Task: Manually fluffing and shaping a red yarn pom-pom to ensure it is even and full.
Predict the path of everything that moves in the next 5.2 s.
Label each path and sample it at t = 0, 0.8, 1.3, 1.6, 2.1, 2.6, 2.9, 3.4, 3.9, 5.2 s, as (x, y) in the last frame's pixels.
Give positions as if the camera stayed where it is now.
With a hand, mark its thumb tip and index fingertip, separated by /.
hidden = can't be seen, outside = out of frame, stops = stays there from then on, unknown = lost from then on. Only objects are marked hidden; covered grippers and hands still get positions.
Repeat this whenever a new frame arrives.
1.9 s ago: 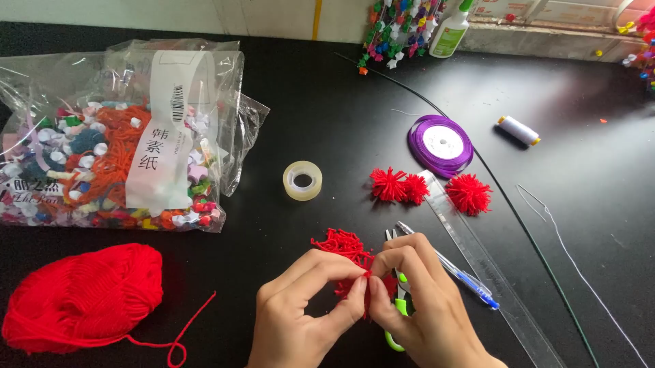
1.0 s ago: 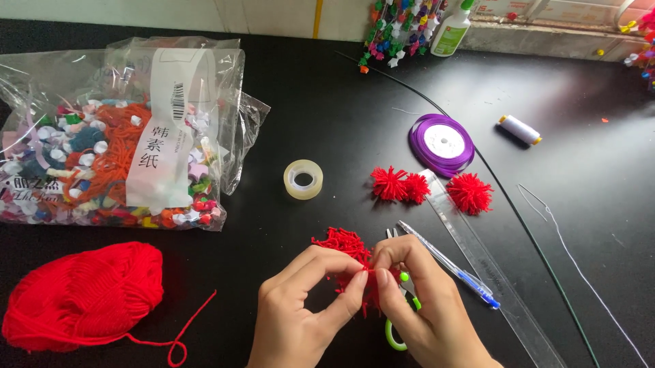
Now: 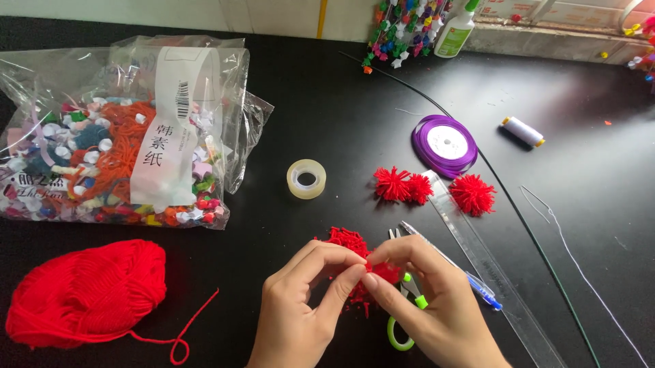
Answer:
red yarn pom-pom: (370, 277) (360, 274) (356, 277) (360, 281) (357, 281) (356, 282) (356, 284) (361, 282) stops
left hand: (361, 269)/(362, 273) (358, 273)/(357, 251) (363, 273)/(355, 243) (366, 276)/(354, 241) (365, 276)/(358, 243) (360, 280)/(354, 239) (362, 282)/(361, 247) (356, 275)/(345, 242) (362, 272)/(361, 279) (380, 282)/(354, 261)
right hand: (368, 280)/(367, 269) (370, 276)/(370, 265) (374, 273)/(378, 270) (378, 277)/(379, 276) (375, 277)/(378, 277) (373, 276)/(373, 271) (371, 279)/(375, 281) (383, 276)/(384, 281) (384, 276)/(381, 281) (381, 277)/(378, 277)

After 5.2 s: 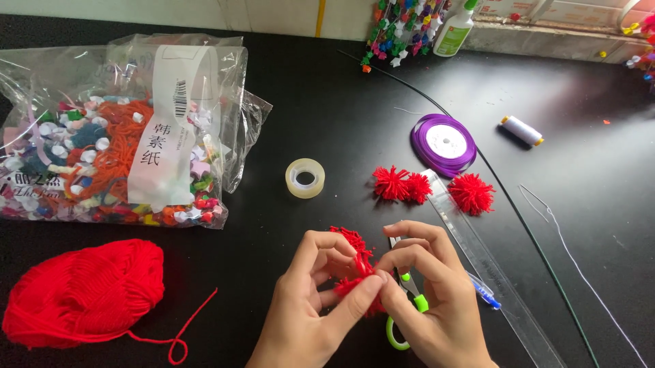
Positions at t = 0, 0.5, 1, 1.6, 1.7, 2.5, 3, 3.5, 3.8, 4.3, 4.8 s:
left hand: (380, 283)/(353, 261) (367, 276)/(373, 271) (360, 269)/(362, 267) (365, 278)/(359, 252) (365, 277)/(357, 253) (364, 282)/(360, 264) (362, 273)/(362, 268) (358, 267)/(357, 269) (354, 273)/(352, 273) (349, 264)/(353, 265) (357, 270)/(358, 274)
right hand: (381, 277)/(378, 277) (378, 274)/(380, 274) (371, 276)/(374, 268) (380, 268)/(381, 261) (388, 264)/(379, 275) (374, 271)/(373, 270) (376, 268)/(369, 269) (371, 273)/(372, 270) (374, 273)/(374, 271) (372, 278)/(373, 272) (372, 272)/(374, 268)

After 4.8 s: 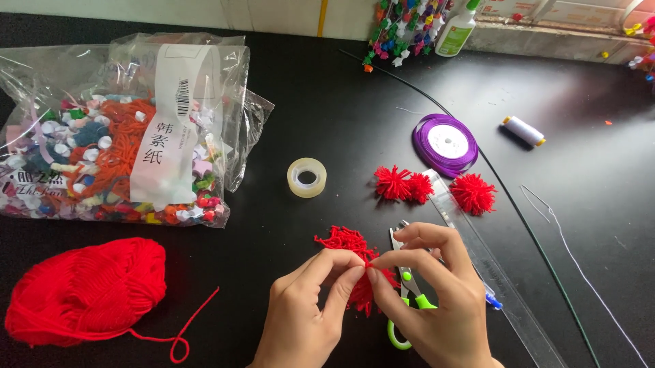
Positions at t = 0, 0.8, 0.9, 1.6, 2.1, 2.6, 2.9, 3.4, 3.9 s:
red yarn pom-pom: (364, 278) (368, 280) (367, 278) (364, 263) (364, 270) (362, 272) (360, 271) (362, 273) (359, 276)
left hand: (359, 269)/(360, 272) (363, 274)/(362, 274) (357, 271)/(359, 271) (356, 261)/(354, 246) (373, 279)/(362, 249) (376, 282)/(355, 251) (379, 285)/(359, 251) (379, 285)/(355, 245) (365, 289)/(362, 259)
right hand: (374, 271)/(376, 267) (377, 274)/(377, 268) (377, 274)/(380, 269) (388, 264)/(378, 267) (391, 264)/(396, 249) (381, 272)/(381, 269) (378, 272)/(368, 263) (375, 278)/(375, 270) (372, 277)/(372, 274)

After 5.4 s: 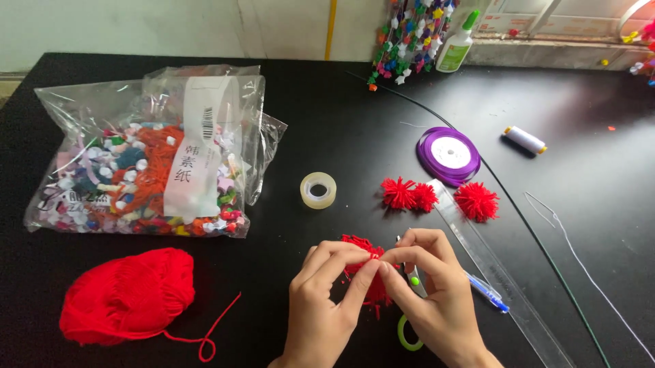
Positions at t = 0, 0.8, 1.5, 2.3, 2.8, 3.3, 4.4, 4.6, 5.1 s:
red yarn pom-pom: (370, 278) (381, 253) (374, 266) (376, 275) (381, 259) (373, 257) (377, 266) (379, 269) (379, 279)
left hand: (374, 263)/(372, 260) (378, 256)/(392, 250) (377, 259)/(376, 254) (374, 263)/(373, 264) (355, 256)/(360, 257) (373, 267)/(361, 252) (378, 268)/(380, 266) stops
right hand: (383, 268)/(380, 266) (396, 246)/(396, 244) (386, 262)/(386, 260) (390, 265)/(387, 265) (398, 260)/(399, 259) (421, 242)/(413, 243) (387, 267)/(388, 264) (393, 267)/(395, 269) (388, 270)/(386, 267)

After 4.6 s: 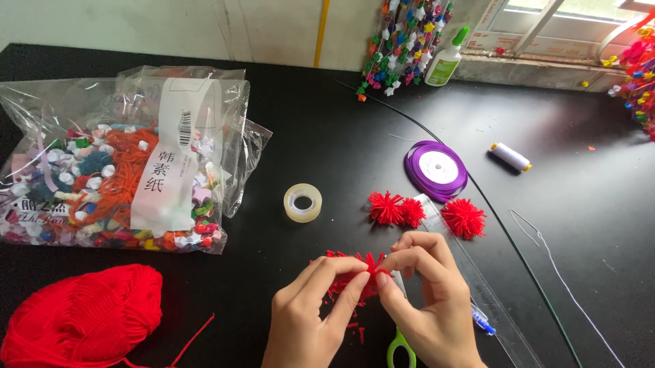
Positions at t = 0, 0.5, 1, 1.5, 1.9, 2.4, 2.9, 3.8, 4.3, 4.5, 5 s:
red yarn pom-pom: (366, 277) (366, 287) (364, 279) (364, 280) (366, 282) (369, 270) (372, 285) (358, 273) (357, 270) (360, 276) (350, 286)
left hand: (363, 277)/(363, 271) (361, 277)/(363, 273) (362, 277)/(360, 271) (366, 278)/(364, 275) (363, 273)/(358, 286) (341, 263)/(348, 266) (375, 293)/(365, 269) (361, 275)/(347, 247) (368, 288)/(349, 249) (368, 291)/(357, 258) (346, 281)/(351, 258)
right hand: (381, 275)/(382, 276) (375, 278)/(374, 274) (371, 275)/(374, 273) (376, 276)/(377, 275) (381, 280)/(382, 281) (393, 269)/(393, 272) (382, 275)/(380, 281) (379, 265)/(374, 262) (382, 270)/(386, 262) (370, 279)/(366, 271) (364, 279)/(366, 276)

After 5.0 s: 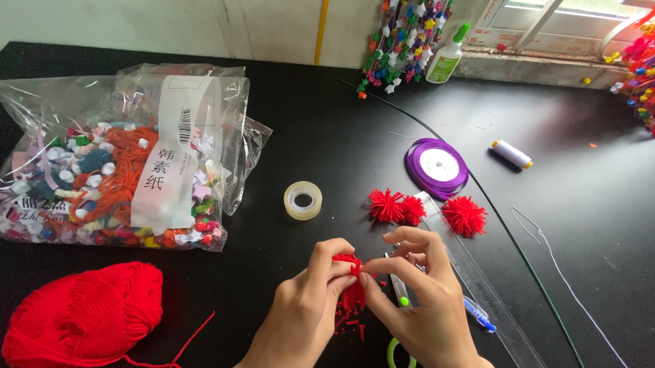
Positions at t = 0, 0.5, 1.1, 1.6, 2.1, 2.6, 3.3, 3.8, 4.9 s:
left hand: (347, 279)/(351, 255) (351, 274)/(354, 281) (360, 276)/(363, 271) (358, 275)/(360, 270) (365, 281)/(361, 277) (368, 277)/(367, 272) (359, 275)/(357, 282) (351, 266)/(353, 270) (364, 281)/(352, 251)
right hand: (365, 277)/(366, 273) (378, 278)/(380, 277) (373, 275)/(377, 271) (371, 272)/(374, 267) (372, 281)/(378, 278) (375, 277)/(377, 277) (371, 281)/(375, 278) (381, 269)/(379, 268) (368, 275)/(372, 273)

